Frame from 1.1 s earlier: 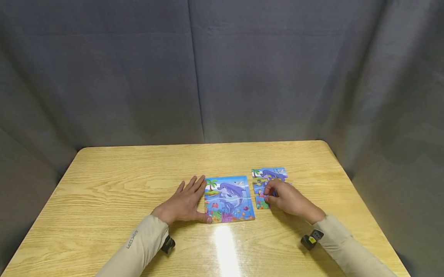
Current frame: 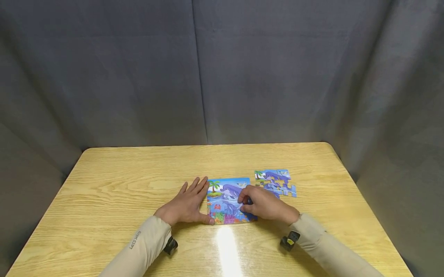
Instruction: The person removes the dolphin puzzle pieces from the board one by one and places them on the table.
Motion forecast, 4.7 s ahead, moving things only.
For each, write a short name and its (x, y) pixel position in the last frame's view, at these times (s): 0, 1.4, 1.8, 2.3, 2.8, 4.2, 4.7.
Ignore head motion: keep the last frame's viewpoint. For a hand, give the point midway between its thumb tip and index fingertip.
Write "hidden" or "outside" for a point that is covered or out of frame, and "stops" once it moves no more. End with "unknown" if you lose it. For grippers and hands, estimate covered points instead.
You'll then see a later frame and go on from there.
puzzle edge piece with magenta coral: (232, 215) (232, 212) (247, 203) (267, 199) (282, 201) (281, 205) hidden
right hand: (240, 202) (238, 203) (253, 193) (272, 192) (284, 193) (266, 193) (252, 199)

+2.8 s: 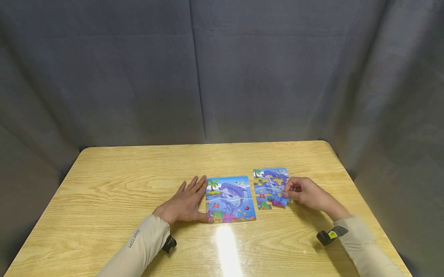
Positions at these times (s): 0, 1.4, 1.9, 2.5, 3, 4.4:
right hand: (282, 192) (265, 192) (251, 198) (247, 202) (248, 200) unknown

